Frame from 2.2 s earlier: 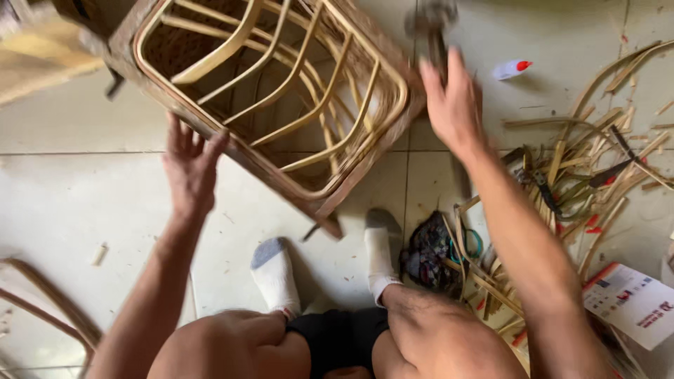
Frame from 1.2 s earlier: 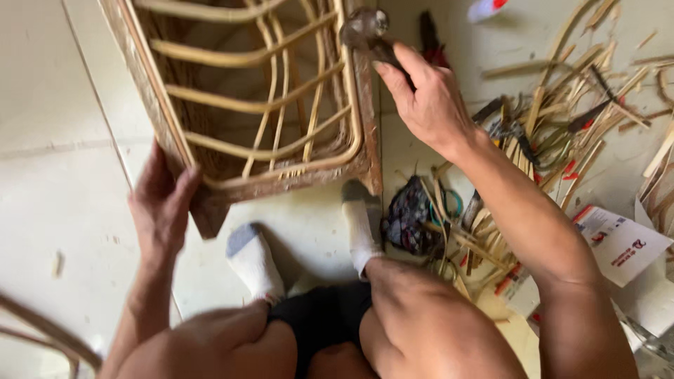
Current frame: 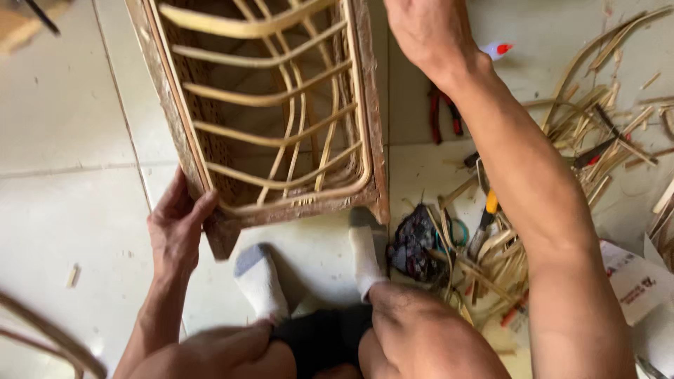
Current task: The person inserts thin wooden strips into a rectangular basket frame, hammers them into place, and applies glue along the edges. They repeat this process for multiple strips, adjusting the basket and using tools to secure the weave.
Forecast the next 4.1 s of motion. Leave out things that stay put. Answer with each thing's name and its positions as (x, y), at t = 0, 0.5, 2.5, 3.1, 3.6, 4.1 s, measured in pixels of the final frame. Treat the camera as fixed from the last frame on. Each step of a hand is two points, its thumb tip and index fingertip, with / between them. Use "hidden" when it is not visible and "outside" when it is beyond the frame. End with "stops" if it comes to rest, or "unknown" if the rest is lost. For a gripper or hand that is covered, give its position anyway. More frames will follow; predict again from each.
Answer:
woven basket in wooden frame: (265, 84) (266, 86) (262, 91) (262, 93) (253, 87) (241, 86)
left hand: (211, 196)/(187, 163) (209, 197)/(185, 163) (211, 193)/(188, 163) (210, 193)/(187, 163) (204, 194)/(184, 166) (212, 206)/(168, 175)

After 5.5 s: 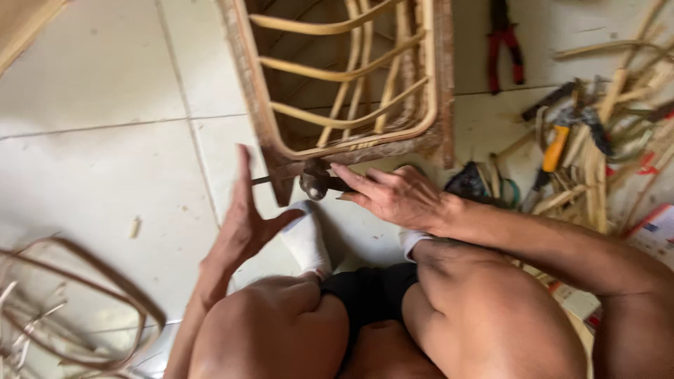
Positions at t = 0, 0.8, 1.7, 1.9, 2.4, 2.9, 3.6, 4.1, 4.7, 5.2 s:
woven basket in wooden frame: (342, 37) (349, 16) (311, 20) (311, 7) (322, 3) (322, 18) (321, 21) (329, 14) (343, 38) (338, 30)
hammer: (337, 184) (428, 163) (425, 18) (287, 76) (237, 17) (488, 115) (471, 139) stops
left hand: (298, 215)/(236, 147) (299, 159)/(342, 137) (251, 144)/(237, 123) (226, 153)/(234, 134) (287, 150)/(247, 122) (313, 176)/(302, 144) (311, 179)/(300, 147) (327, 201)/(300, 151) outside outside
right hand: (351, 200)/(338, 165) (442, 173)/(440, 143) (420, 43)/(413, 29) (305, 95)/(292, 70) (246, 41)/(238, 20) (485, 127)/(491, 109) (517, 54)/(533, 47) outside outside outside

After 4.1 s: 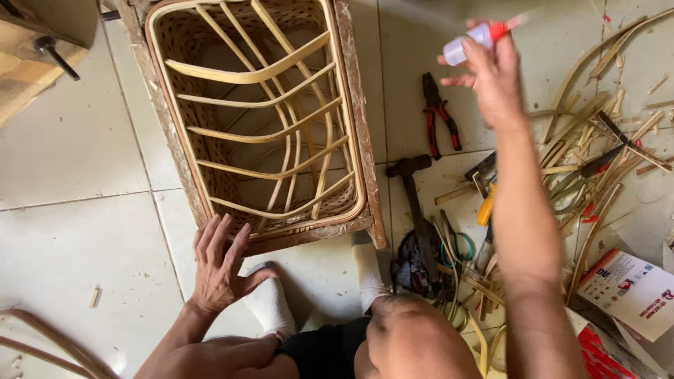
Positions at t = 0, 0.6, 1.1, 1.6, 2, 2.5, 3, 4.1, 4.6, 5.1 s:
woven basket in wooden frame: (258, 119) (291, 122) (281, 118) (290, 120) (289, 123) (289, 129) (282, 130) (280, 128) (276, 126) (278, 121)
glue bottle with red nozzle: (474, 43) (275, 21) (249, 10) (272, 4) outside outside outside (373, 81) (372, 117) (376, 152)
left hand: (274, 269)/(243, 226) (191, 56)/(168, 54) (185, 59)/(164, 50) (193, 63)/(154, 50) (196, 62)/(144, 46) (195, 67)/(141, 49) (191, 72)/(140, 55) (186, 68)/(141, 47) (179, 74)/(132, 52) (177, 66)/(136, 45)
right hand: (470, 48)/(474, 32) (278, 43)/(274, 9) (263, 20)/outside unknown

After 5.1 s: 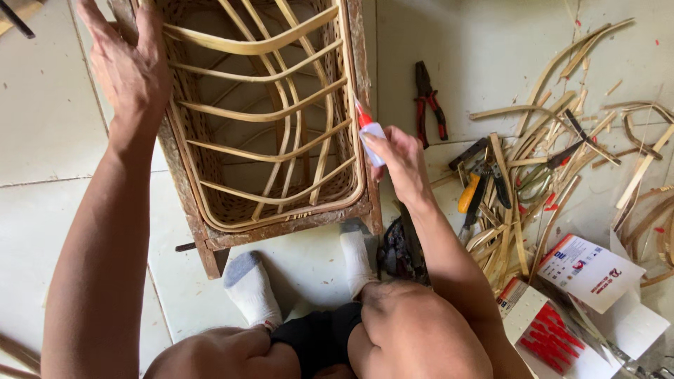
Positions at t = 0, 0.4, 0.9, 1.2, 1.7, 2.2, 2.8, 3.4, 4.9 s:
woven basket in wooden frame: (261, 100) (264, 91) (272, 107) (273, 116) (278, 120) stops
glue bottle with red nozzle: (372, 140) (377, 179) (381, 200) (380, 224) (393, 211) (385, 210) (342, 214) (304, 226) (205, 174)
left hand: (141, 25)/outside (156, 52)/(102, 10) (269, 246)/(246, 219) (263, 238)/(244, 219) (243, 226)/(201, 198) (243, 226)/(204, 198) (240, 226)/(195, 198) (214, 228)/(191, 201) (218, 225)/(191, 201)
right hand: (373, 140)/(372, 146) (376, 175)/(373, 179) (379, 199)/(380, 207) (379, 225)/(379, 228) (392, 221)/(397, 197) (384, 217)/(385, 195) (350, 223)/(343, 200) (311, 232)/(304, 213) (199, 156)/(196, 152)

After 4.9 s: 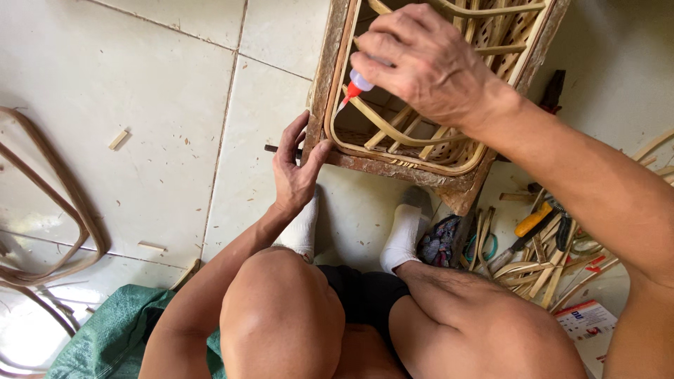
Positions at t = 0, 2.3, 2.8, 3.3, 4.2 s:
woven basket in wooden frame: (437, 58) (433, 25) (423, 28) stops
glue bottle with red nozzle: (361, 81) hidden hidden hidden outside

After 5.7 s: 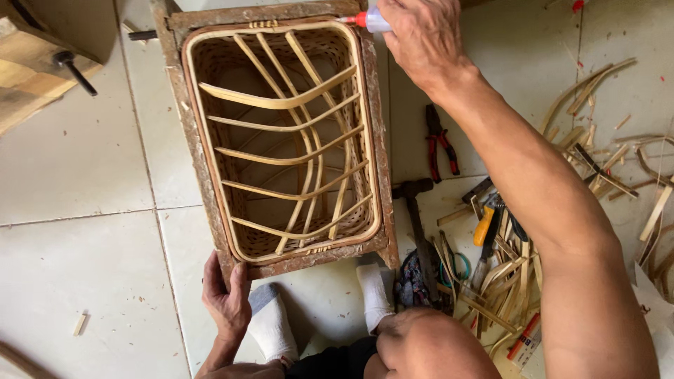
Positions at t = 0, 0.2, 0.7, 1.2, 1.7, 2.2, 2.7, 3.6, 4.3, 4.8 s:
glue bottle with red nozzle: (376, 20) (392, 36) (386, 98) (391, 131) (390, 168) (388, 189) (394, 230) (405, 228) (388, 230) (365, 235)
left hand: (238, 269)/(221, 249) (238, 267)/(221, 249) (240, 265)/(222, 248) (239, 258)/(223, 241) (237, 260)/(221, 242) (236, 255)/(219, 239) (234, 249)/(218, 231) (250, 247)/(218, 226) (251, 245)/(219, 222) (249, 248)/(213, 223)
right hand: (386, 29)/(379, 8) (385, 53)/(390, 33) (388, 94)/(384, 104) (393, 128)/(385, 133) (391, 164)/(386, 166) (390, 187)/(386, 191) (393, 230)/(389, 229) (399, 241)/(406, 217) (391, 236)/(387, 215) (368, 243)/(364, 222)

